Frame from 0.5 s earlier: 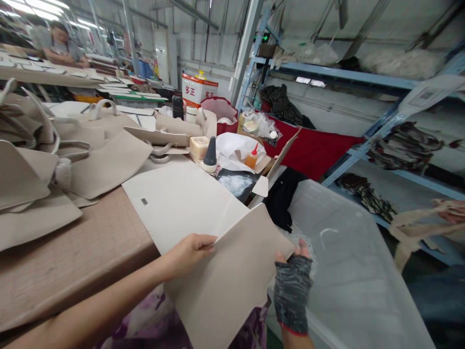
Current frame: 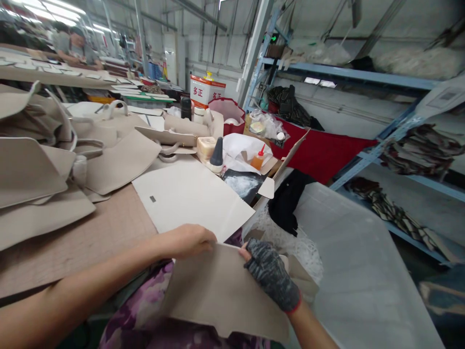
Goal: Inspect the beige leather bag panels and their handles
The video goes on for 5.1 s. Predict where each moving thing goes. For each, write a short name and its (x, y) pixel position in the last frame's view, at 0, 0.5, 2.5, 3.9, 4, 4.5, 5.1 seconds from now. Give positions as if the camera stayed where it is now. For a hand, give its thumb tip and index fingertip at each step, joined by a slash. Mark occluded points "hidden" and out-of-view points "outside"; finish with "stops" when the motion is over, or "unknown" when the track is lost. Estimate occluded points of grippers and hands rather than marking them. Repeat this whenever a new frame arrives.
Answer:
beige leather bag panel with handle: (222, 291) (207, 297) hidden hidden hidden hidden hidden
beige leather bag panel with handle: (122, 161) (122, 161) (136, 165) (195, 242) (195, 243) (199, 247) (197, 253)
left hand: (213, 249)/(213, 257) (210, 249)/(212, 243) (123, 183)/(126, 178) (208, 231)/(202, 242) (207, 234)/(202, 245) (206, 239)/(204, 252) (202, 249)/(199, 262)
right hand: (241, 251)/(240, 255) (227, 256)/(227, 263) (220, 243)/(219, 238) (211, 233)/(210, 238) (211, 234)/(209, 238) (210, 239)/(207, 244) (210, 247)/(207, 250)

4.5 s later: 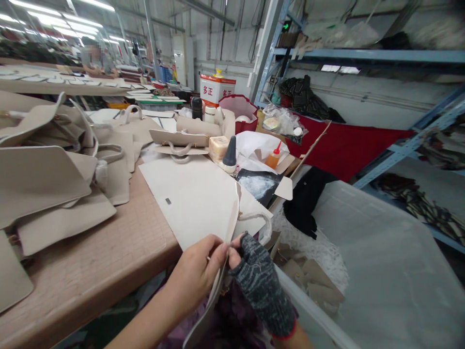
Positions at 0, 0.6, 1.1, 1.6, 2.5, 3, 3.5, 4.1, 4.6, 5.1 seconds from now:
beige leather bag panel with handle: (220, 258) (218, 265) (221, 247) (227, 264) (225, 293) (238, 277) (238, 281) (230, 297) (231, 295) (235, 309)
left hand: (225, 246)/(224, 260) (221, 257)/(219, 271) (217, 239)/(219, 249) (208, 237)/(209, 248) (219, 231)/(226, 232) (214, 256)/(223, 253) (213, 260)/(218, 267) (214, 275)/(200, 290) (229, 272)/(227, 276) (225, 279)/(213, 296)
right hand: (230, 247)/(227, 252) (230, 256)/(227, 258) (253, 244)/(249, 233) (259, 242)/(254, 221) (258, 251)/(244, 255) (253, 258)/(246, 261) (246, 258)/(241, 250) (264, 273)/(261, 260) (259, 274)/(258, 266) (277, 287)/(270, 281)

